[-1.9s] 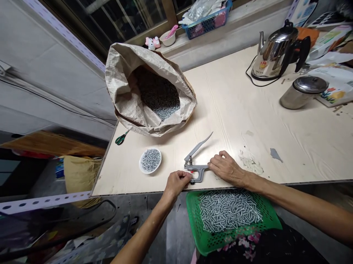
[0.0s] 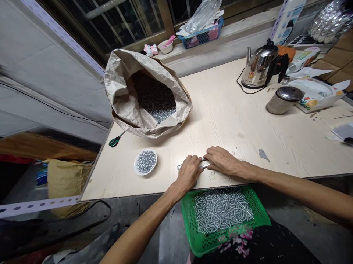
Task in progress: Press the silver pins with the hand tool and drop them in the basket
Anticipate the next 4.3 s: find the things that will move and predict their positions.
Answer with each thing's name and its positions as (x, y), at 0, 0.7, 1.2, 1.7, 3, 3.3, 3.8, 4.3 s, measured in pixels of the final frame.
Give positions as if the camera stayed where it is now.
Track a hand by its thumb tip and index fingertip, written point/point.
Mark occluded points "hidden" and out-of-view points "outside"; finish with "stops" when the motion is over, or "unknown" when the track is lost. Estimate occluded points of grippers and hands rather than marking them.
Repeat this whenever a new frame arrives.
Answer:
silver hand press pliers: (201, 165) (191, 170) stops
small silver pin: hidden hidden hidden hidden (176, 178) (174, 179) (172, 180) (185, 183)
left hand: (202, 167)/(203, 163) (179, 173)/(178, 179) (188, 183)/(189, 182) (142, 166)/(145, 163) (174, 182)/(178, 183) (171, 182)/(175, 184) (170, 183)/(173, 184) (187, 180)/(184, 185)
right hand: (207, 165)/(207, 162) (205, 170)/(201, 165) (204, 168)/(199, 167) (204, 168)/(199, 167) (203, 167)/(200, 166) (204, 166)/(203, 167) (204, 166)/(206, 169) (204, 167)/(206, 170)

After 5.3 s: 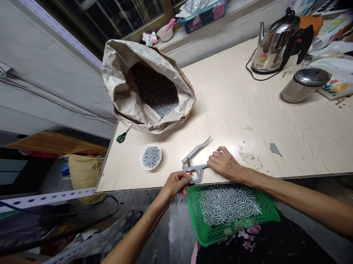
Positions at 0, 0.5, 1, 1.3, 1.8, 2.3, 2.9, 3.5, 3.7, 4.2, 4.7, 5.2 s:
silver hand press pliers: (195, 166) (196, 166) (197, 166) (197, 166) (197, 164) (206, 160) (196, 164) (185, 165) (191, 162) stops
small silver pin: (191, 177) (192, 176) (192, 176) (192, 176) hidden hidden (186, 167) hidden hidden hidden hidden hidden
left hand: (194, 177)/(190, 181) (195, 176)/(190, 180) (196, 176)/(191, 179) (195, 176)/(191, 179) (198, 172)/(195, 164) (207, 163)/(206, 157) (185, 166)/(183, 173) (179, 173)/(181, 177) (182, 173)/(186, 174) (166, 169)/(170, 168) (151, 161)/(157, 161) (147, 158)/(149, 158)
right hand: (210, 161)/(212, 166) (209, 162)/(212, 166) (209, 166)/(211, 165) (212, 170)/(201, 146) (212, 166)/(203, 153) (210, 161)/(211, 156) (215, 167)/(210, 152) (218, 161)/(208, 158) (210, 163)/(202, 157) (208, 157)/(203, 157) stops

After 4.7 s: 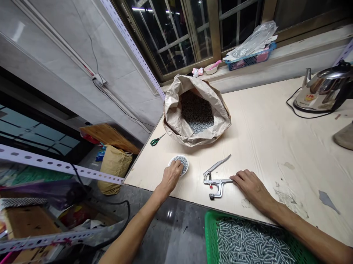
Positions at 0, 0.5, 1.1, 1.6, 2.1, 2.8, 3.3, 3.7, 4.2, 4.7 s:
small silver pin: hidden hidden (201, 173) (189, 182) (201, 185) (212, 189) (212, 189) (213, 193) stops
left hand: (179, 168)/(183, 170) (178, 164)/(178, 164) (206, 176)/(202, 175) (192, 183)/(190, 183) (204, 187)/(200, 186) (215, 188)/(209, 192) (215, 190)/(209, 192) (217, 195)/(210, 198) (221, 198)/(213, 200) (221, 198)/(213, 199)
right hand: (236, 180)/(231, 179) (235, 180)/(232, 180) (199, 170)/(201, 174) (186, 169)/(185, 171) (228, 181)/(228, 181) (235, 180)/(234, 186) (235, 181)/(234, 187) (230, 176)/(227, 174) (222, 166)/(224, 165) (217, 184)/(218, 187)

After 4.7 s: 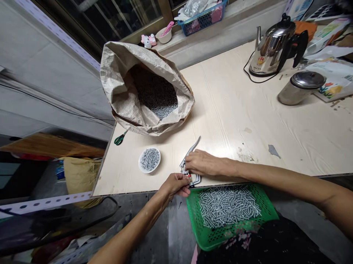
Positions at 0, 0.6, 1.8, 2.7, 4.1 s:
right hand: (189, 168)/(191, 170) (206, 165)/(205, 167) (204, 172)/(207, 174) (202, 174)/(191, 177) (207, 171)/(198, 171)

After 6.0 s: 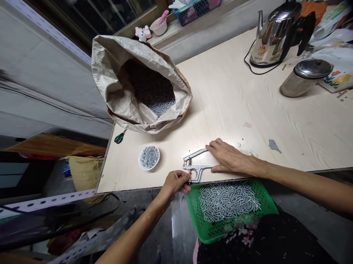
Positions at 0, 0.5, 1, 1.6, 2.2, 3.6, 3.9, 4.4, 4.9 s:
silver hand press pliers: (196, 166) (206, 160) (206, 154) (193, 158) (192, 156) (195, 150) (194, 153) stops
small silver pin: (190, 176) hidden hidden (178, 164) (183, 167) hidden hidden hidden hidden
left hand: (191, 175)/(189, 177) (209, 165)/(209, 151) (207, 157)/(205, 157) (176, 163)/(178, 166) (180, 167)/(182, 169) (221, 163)/(213, 147) (213, 168)/(206, 152) (140, 164)/(145, 162) (141, 163)/(145, 164)
right hand: (212, 169)/(207, 152) (213, 165)/(210, 153) (210, 150)/(213, 154) (206, 160)/(202, 154) (202, 155)/(204, 157) (199, 132)/(200, 136) (198, 136)/(196, 137) (206, 156)/(204, 154) (206, 155)/(203, 152)

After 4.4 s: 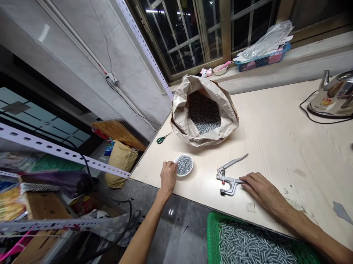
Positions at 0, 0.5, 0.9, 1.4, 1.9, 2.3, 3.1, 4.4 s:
silver hand press pliers: (230, 179) (231, 179) (230, 178) (231, 178) (232, 177) (231, 178) (232, 187) (232, 189)
small silver pin: hidden hidden (177, 164) (214, 180) (224, 185) (225, 187) (226, 197) (225, 198)
left hand: (177, 165)/(180, 165) (177, 165)/(178, 167) (176, 164)/(177, 166) (215, 179)/(212, 178) (225, 183)/(222, 186) (227, 185)/(223, 189) (233, 198)/(223, 204) (232, 199)/(223, 204)
right hand: (243, 184)/(240, 181) (243, 183)/(238, 179) (242, 183)/(238, 180) (246, 181)/(242, 181) (247, 180)/(241, 179) (246, 180)/(243, 181) (245, 198)/(237, 168) (246, 195)/(238, 169)

